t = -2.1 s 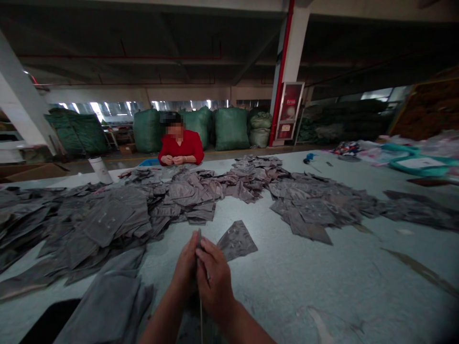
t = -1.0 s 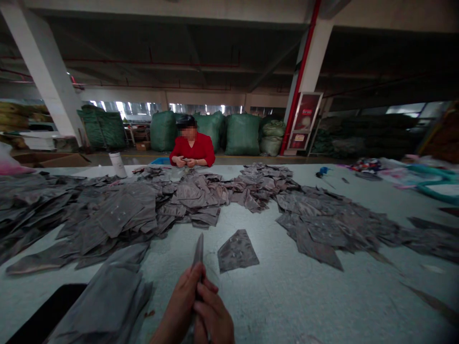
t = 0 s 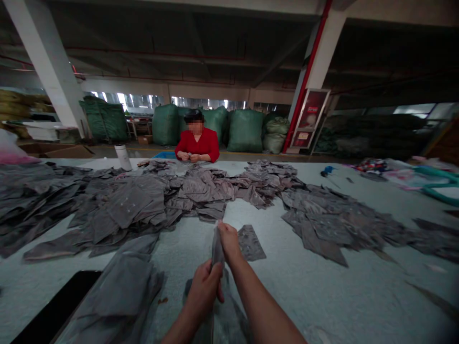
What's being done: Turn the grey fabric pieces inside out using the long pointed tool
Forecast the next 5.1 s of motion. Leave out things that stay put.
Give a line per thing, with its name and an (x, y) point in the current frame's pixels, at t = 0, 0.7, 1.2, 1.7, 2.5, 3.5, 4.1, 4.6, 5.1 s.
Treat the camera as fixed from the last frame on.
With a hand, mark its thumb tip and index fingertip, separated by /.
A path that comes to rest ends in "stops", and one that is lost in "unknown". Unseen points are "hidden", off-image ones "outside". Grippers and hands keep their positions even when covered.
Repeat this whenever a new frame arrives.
grey fabric piece: (217, 250) (226, 236) (222, 240) (218, 243) (218, 246) (217, 249) (214, 252) (214, 248) (209, 256)
left hand: (221, 261)/(222, 277) (223, 238)/(223, 242) (211, 253)/(208, 241) (219, 251)/(212, 262) (224, 247)/(225, 254) (216, 241)/(215, 254) (217, 239)/(214, 251) (203, 248)/(205, 257) (202, 250)/(200, 238)
right hand: (222, 220)/(216, 233) (223, 212)/(223, 224) unknown

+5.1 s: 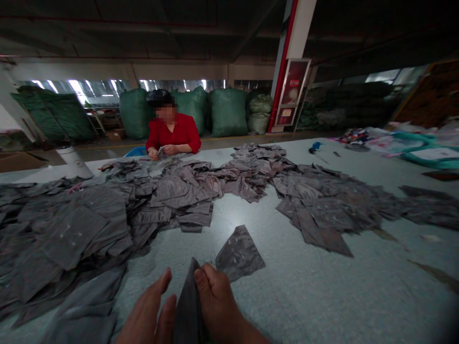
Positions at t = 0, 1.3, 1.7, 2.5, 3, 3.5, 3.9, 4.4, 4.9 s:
grey fabric piece: (189, 304) (199, 305) (197, 294) (198, 298) (198, 303) (199, 298) (202, 300) (200, 297) (194, 297)
left hand: (175, 298)/(174, 275) (191, 265)/(195, 282) (193, 276)/(196, 288) (189, 274)/(195, 291) (192, 274)/(196, 288) (192, 277)/(198, 290) (191, 274)/(198, 289) (196, 257)/(196, 273) (184, 284)/(192, 285)
right hand: (198, 269)/(199, 291) (197, 264)/(203, 288) (199, 275)/(190, 291) (196, 272)/(195, 288) (200, 260)/(199, 280) (201, 261)/(199, 281) (196, 259)/(202, 280) (203, 262)/(206, 274) (194, 281)/(197, 295)

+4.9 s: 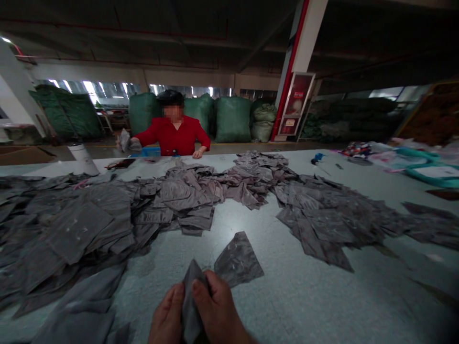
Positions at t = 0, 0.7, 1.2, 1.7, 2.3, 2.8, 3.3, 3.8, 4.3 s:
grey fabric piece: (192, 298) (190, 296) (193, 299) (197, 301) (194, 298) (193, 311) (196, 303) (197, 312) (196, 324)
left hand: (183, 285)/(190, 287) (187, 264)/(189, 273) (188, 285)/(192, 297) (196, 261)/(201, 265) (196, 269)/(201, 273) (196, 264)/(198, 276) (196, 263)/(199, 268) (196, 260)/(199, 272) (193, 260)/(200, 271)
right hand: (194, 281)/(195, 297) (189, 276)/(192, 290) (197, 287)/(191, 307) (196, 269)/(195, 283) (200, 273)/(192, 292) (198, 272)/(194, 294) (200, 277)/(193, 298) (199, 277)/(190, 293) (203, 290)/(198, 302)

